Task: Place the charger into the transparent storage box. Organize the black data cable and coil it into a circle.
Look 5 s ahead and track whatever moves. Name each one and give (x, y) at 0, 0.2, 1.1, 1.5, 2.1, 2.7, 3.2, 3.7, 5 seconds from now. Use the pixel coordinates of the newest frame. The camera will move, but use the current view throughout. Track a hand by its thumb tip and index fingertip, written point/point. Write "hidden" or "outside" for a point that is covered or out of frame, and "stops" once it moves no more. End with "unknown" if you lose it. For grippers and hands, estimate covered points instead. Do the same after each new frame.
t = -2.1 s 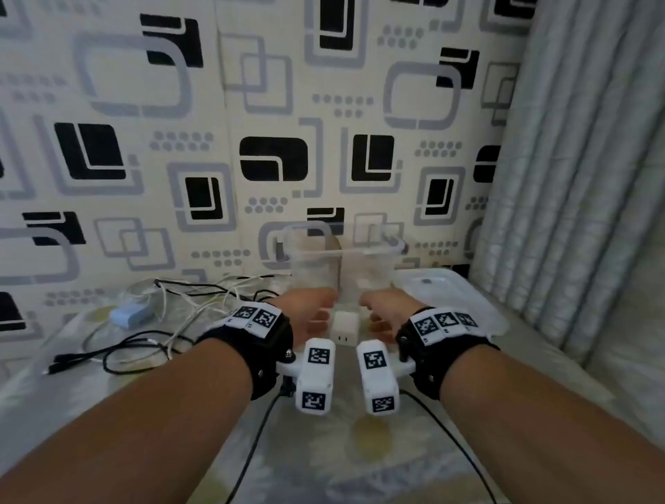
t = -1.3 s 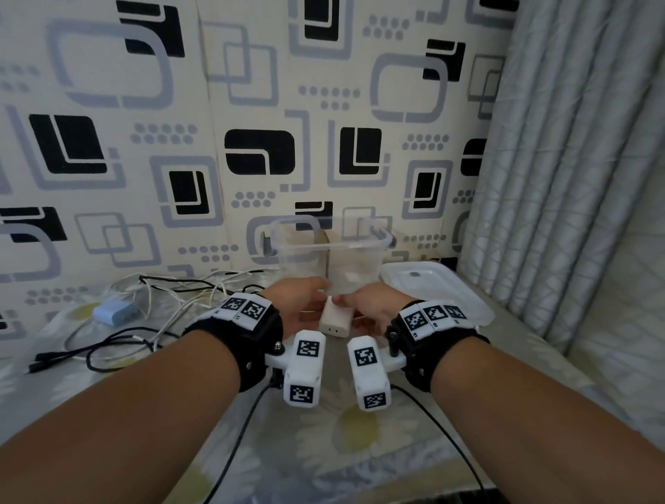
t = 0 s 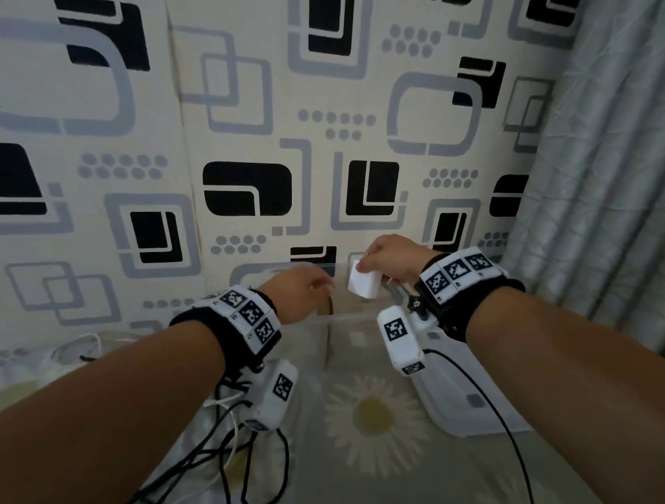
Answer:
white charger plug: (364, 281) (365, 302) (350, 352) (359, 351) stops
black data cable: (229, 452) (229, 452) (229, 452) (229, 452) (229, 452) (229, 452) (229, 452) (183, 446) (201, 423)
white data cable: (223, 421) (223, 421) (223, 421) (223, 421) (223, 421) (223, 421) (223, 421) (157, 398) (139, 380)
left hand: (329, 284)/(334, 290) (333, 296)/(339, 295) (337, 309)/(341, 306) (334, 304)/(339, 303) (331, 292)/(337, 291) (241, 301)/(249, 300) (122, 370)/(134, 361) (74, 411)/(86, 392) outside
right hand: (358, 267)/(366, 268) (354, 295)/(359, 289) (368, 325)/(377, 328) (352, 313)/(355, 312) (345, 302)/(351, 307) (264, 291)/(268, 297) (215, 370)/(218, 367) (234, 390)/(240, 377) (255, 315)/(250, 324)

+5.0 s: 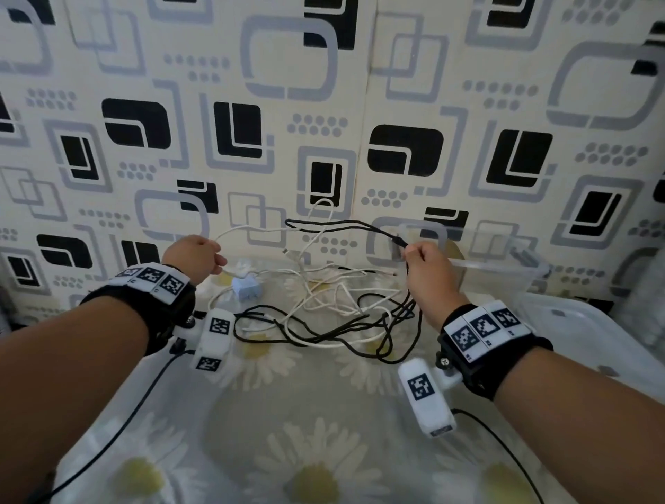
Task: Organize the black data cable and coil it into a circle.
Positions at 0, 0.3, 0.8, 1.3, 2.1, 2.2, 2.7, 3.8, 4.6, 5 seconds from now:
black data cable: (364, 312) (368, 312) (384, 305) (399, 293) (403, 279) (402, 280) (416, 270) (434, 289) (457, 295) (429, 295)
white data cable: (312, 281) (310, 281) (310, 288) (334, 297) (327, 291) (331, 294) (307, 317) stops
left hand: (212, 242)/(220, 249) (206, 245)/(214, 252) (202, 251)/(205, 254) (326, 287)/(326, 268) (315, 250)/(308, 275) (329, 276)/(309, 275) (264, 219)/(260, 229) (283, 272)/(278, 278) (333, 390)/(336, 380) (279, 245)/(291, 268)
right hand: (411, 243)/(402, 252) (423, 243)/(411, 249) (429, 246)/(419, 244) (423, 232)/(417, 233) (461, 201)/(455, 202) (466, 198)/(459, 200) (524, 176)/(516, 180) (519, 197)/(510, 203) (516, 202)/(506, 207) (478, 212)/(466, 216)

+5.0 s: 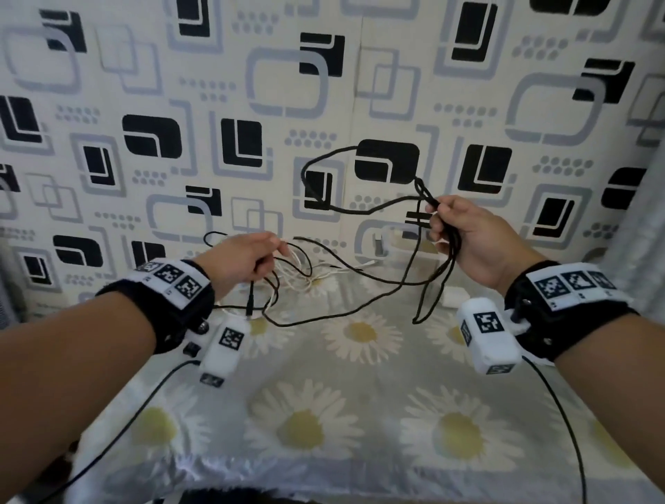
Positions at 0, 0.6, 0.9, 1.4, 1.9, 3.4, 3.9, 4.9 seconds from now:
black data cable: (395, 270) (365, 264) (352, 273) (341, 275) (338, 256) (343, 301) (356, 275) (364, 258)
left hand: (276, 234)/(286, 254) (237, 180)/(250, 188) (237, 170)/(254, 178) (309, 132)/(331, 147) (325, 80)/(350, 105) (245, 125)/(269, 133) (237, 118)/(251, 116) (344, 220)/(348, 201)
right hand: (437, 207)/(426, 210) (419, 243)/(410, 244) (432, 268)/(402, 269) (369, 221)/(369, 197) (325, 248)/(327, 238) (390, 299)/(387, 297) (370, 287)/(377, 299) (364, 243)/(358, 255)

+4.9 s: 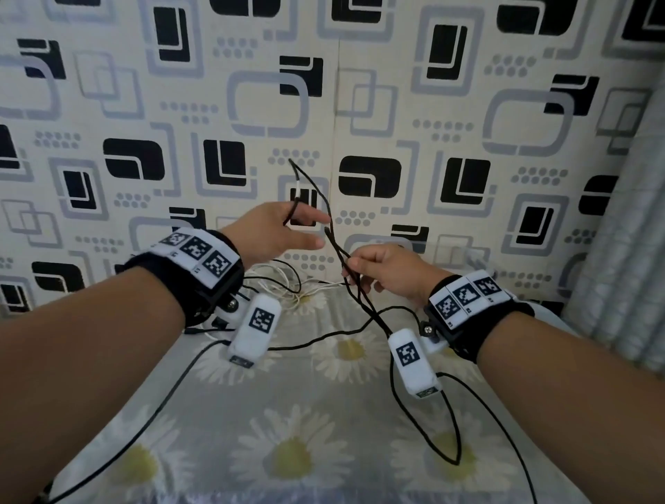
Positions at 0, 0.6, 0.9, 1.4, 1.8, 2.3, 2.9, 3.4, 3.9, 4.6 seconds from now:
black data cable: (348, 275) (344, 285) (335, 278) (344, 290) (347, 295) (344, 293) (360, 314) (354, 313) (326, 312) (349, 293)
left hand: (326, 238)/(329, 219) (317, 233)/(309, 248) (272, 231)/(266, 253) (263, 242)/(260, 255) (294, 226)/(294, 238) (310, 225)/(310, 234) (291, 228)/(307, 241) (305, 228)/(315, 246) (251, 221)/(265, 221) (339, 238)/(354, 240)
right hand: (348, 260)/(343, 273) (350, 275)/(345, 262) (403, 247)/(397, 244) (461, 284)/(453, 286) (397, 320)/(427, 303) (353, 258)/(354, 269) (389, 231)/(380, 239) (359, 251)/(358, 246) (347, 295)/(343, 293) (339, 232)/(339, 225)

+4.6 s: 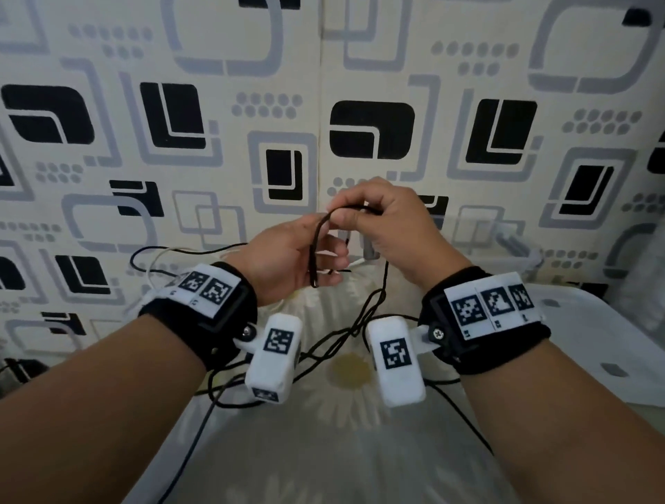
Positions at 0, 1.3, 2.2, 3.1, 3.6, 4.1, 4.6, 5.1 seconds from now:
black data cable: (348, 301) (346, 266) (334, 248) (294, 264) (306, 256) (322, 235) (331, 243) (317, 218)
left hand: (331, 220)/(352, 222) (324, 208)/(342, 234) (245, 163)/(247, 171) (232, 174)/(249, 160) (289, 201)/(311, 194) (321, 230)/(347, 233) (326, 222)/(345, 248) (272, 175)/(284, 190)
right hand: (331, 213)/(329, 203) (337, 208)/(337, 201) (324, 249)/(328, 227) (316, 273)/(307, 268) (320, 253)/(312, 249) (339, 226)/(331, 221) (347, 218)/(338, 208) (317, 247)/(319, 238)

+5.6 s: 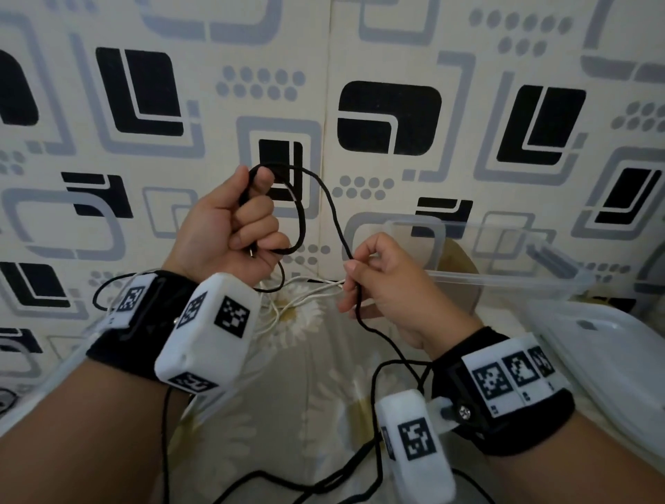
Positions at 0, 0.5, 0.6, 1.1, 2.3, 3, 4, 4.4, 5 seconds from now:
black data cable: (322, 223) (309, 242) (307, 247) (304, 299) (372, 315) (343, 307) (314, 296) (296, 307) (310, 295)
left hand: (250, 167)/(269, 179) (250, 170)/(271, 178) (250, 169)/(275, 179) (292, 200)/(318, 197) (341, 284)/(361, 269) (295, 214)/(309, 221) (226, 174)/(240, 212) (149, 167)/(186, 180) (214, 147)/(247, 169)
right hand: (347, 261)/(353, 263) (332, 284)/(334, 290) (319, 295)/(323, 295) (333, 309)/(298, 296) (342, 274)/(370, 263) (334, 278)/(337, 286) (383, 231)/(368, 241) (343, 369)/(351, 346) (344, 292)/(336, 286)

